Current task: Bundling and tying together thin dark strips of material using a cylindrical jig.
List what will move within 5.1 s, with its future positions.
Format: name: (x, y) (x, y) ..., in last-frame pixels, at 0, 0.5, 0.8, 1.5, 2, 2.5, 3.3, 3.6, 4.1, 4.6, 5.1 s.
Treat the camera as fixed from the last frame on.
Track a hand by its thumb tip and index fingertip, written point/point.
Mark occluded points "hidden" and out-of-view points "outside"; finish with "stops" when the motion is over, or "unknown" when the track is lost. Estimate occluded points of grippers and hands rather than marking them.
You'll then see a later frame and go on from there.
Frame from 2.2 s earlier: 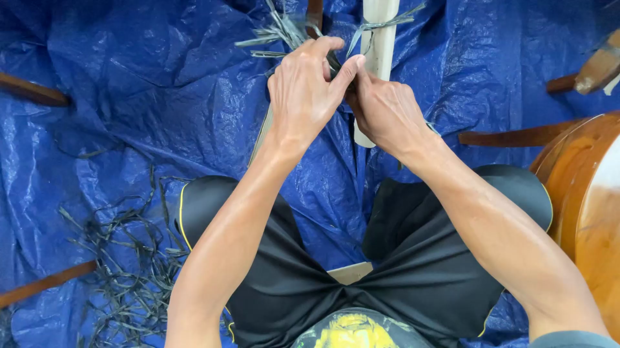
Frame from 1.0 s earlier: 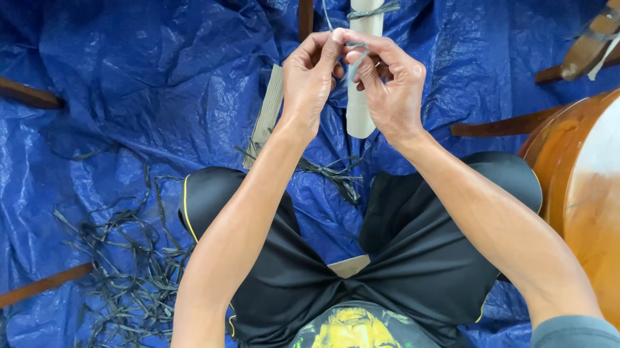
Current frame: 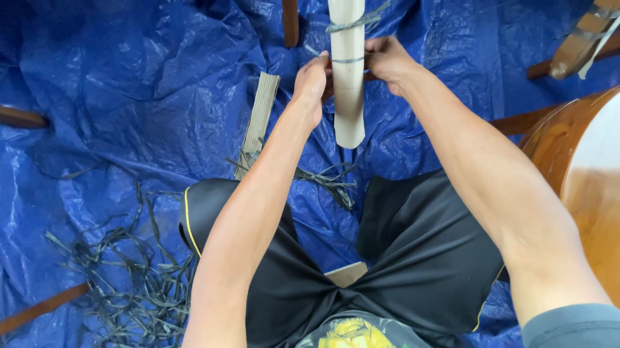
thin grey-green strip: (347, 60) (346, 67) (342, 75) (337, 59) (344, 47) (353, 64) (348, 47) (350, 51) (347, 50) (358, 39) (352, 43)
left hand: (325, 52)/(338, 63) (326, 47)/(333, 57) (324, 51)/(332, 60) (329, 54)/(328, 56) (331, 62)/(314, 50) (357, 68)/(347, 47) (335, 51)/(344, 38) (346, 51)/(342, 47) (344, 44)/(351, 56) (319, 37)/(324, 39) (318, 40)/(323, 43)
right hand: (349, 56)/(343, 56) (337, 50)/(334, 50) (339, 52)/(333, 56) (342, 64)/(346, 53) (364, 56)/(368, 49) (357, 60)/(353, 50) (354, 47)/(349, 49) (360, 51)/(359, 42) (355, 50)/(360, 44) (379, 29)/(386, 34) (372, 39)/(368, 49)

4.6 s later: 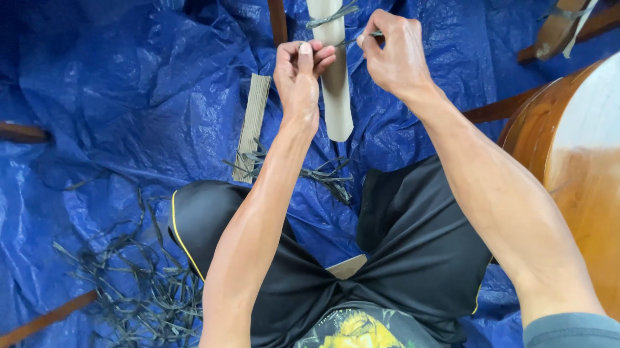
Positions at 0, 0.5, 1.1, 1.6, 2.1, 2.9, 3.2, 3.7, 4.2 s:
thin grey-green strip: (343, 43) (337, 47) (336, 48) (329, 50) (325, 54) (329, 48) (331, 50) (331, 50) (336, 44)
left hand: (304, 44)/(309, 46) (304, 46)/(309, 49) (304, 47)/(308, 51) (304, 49)/(311, 53) (322, 48)/(319, 50) (316, 42)/(317, 44) (324, 46)/(327, 38) (322, 36)/(322, 32) (335, 52)/(332, 46)
right hand: (362, 33)/(370, 37) (357, 43)/(354, 52) (345, 44)/(344, 48) (337, 35)/(342, 43) (327, 56)/(329, 48) (339, 36)/(343, 41) (335, 44)/(346, 46) (337, 50)/(346, 46) (344, 45)/(348, 43)

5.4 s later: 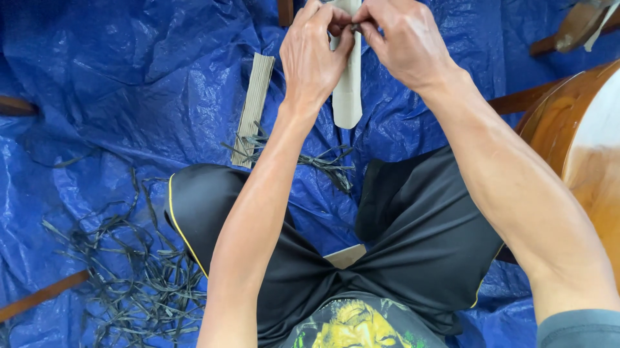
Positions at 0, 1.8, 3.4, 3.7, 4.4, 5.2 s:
bundle of thin dark strips: (305, 159) (305, 159) (331, 153) (308, 138) (297, 136) (297, 135)
left hand: (350, 31)/(344, 26) (338, 24)/(333, 16) (331, 164)/(319, 153) (319, 153)/(311, 149) (312, 148)/(313, 140) (313, 150)/(311, 142)
right hand: (366, 26)/(365, 20) (373, 29)/(377, 25) (394, 54)/(398, 53) (356, 84)/(358, 79) (333, 101)/(325, 94) (339, 122)/(314, 119)

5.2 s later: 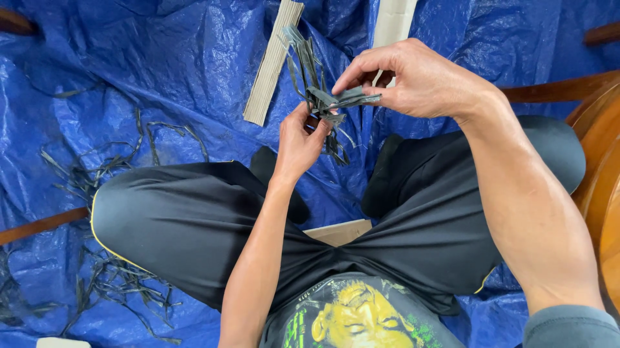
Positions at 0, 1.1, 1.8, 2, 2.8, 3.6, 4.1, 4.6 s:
bundle of thin dark strips: (318, 102) (322, 106) (325, 112) (314, 114) (317, 74) stops
wide dark flat strip: hidden (341, 116) (356, 61) (373, 54) (430, 0) outside outside outside
left hand: (328, 119)/(327, 111) (338, 120)/(328, 115) (336, 124)/(334, 116) (327, 118)/(322, 122) (425, 9)/outside outside outside outside
right hand: (364, 92)/(337, 85) (353, 115)/(337, 110) (380, 16)/(373, 32) outside/(428, 8) outside outside outside outside

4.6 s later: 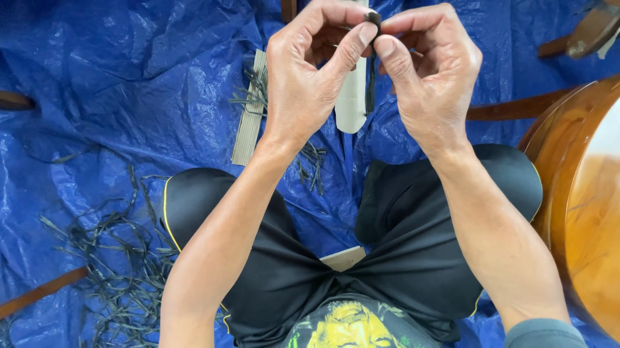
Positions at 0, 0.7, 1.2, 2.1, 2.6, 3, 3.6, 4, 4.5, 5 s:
wide dark flat strip: (373, 43) (381, 45) (382, 42) (383, 42) (386, 40) (384, 40) (380, 43) (370, 43) (364, 60) (365, 60)
left hand: (369, 30)/(364, 20) (370, 35)/(370, 23) (376, 39)/(372, 31) (370, 36)/(366, 27) (381, 42)/(373, 38) (379, 47)/(372, 42) (376, 50)/(369, 45) (363, 45)/(355, 40) (345, 29)/(349, 19) (358, 33)/(356, 19)
right hand: (382, 38)/(392, 28) (392, 32)/(399, 35) (390, 36)/(399, 31) (392, 31)/(402, 33) (389, 34)/(398, 36) (394, 33)/(402, 36) (388, 31)/(402, 31) (383, 35)/(385, 40) (364, 58)/(370, 51) (365, 54)/(370, 51)

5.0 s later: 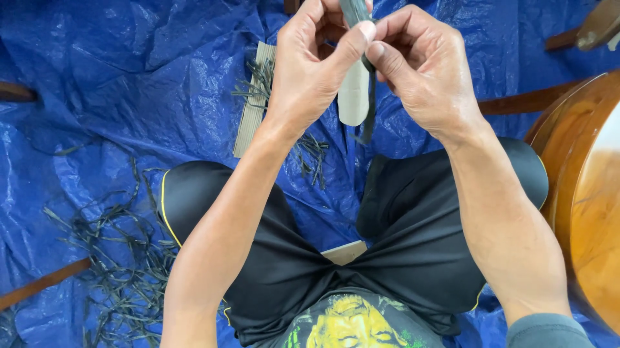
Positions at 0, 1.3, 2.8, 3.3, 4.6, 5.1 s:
wide dark flat strip: (367, 53) (357, 54) (368, 56) (372, 61) hidden (277, 72)
left hand: (360, 25)/(358, 10) (369, 25)/(352, 30) (368, 30)/(365, 26) (373, 34)/(365, 36) unknown
right hand: (367, 47)/(372, 44) (372, 41)/(378, 24) (382, 27)/(393, 26) (386, 33)/(394, 34) outside unknown

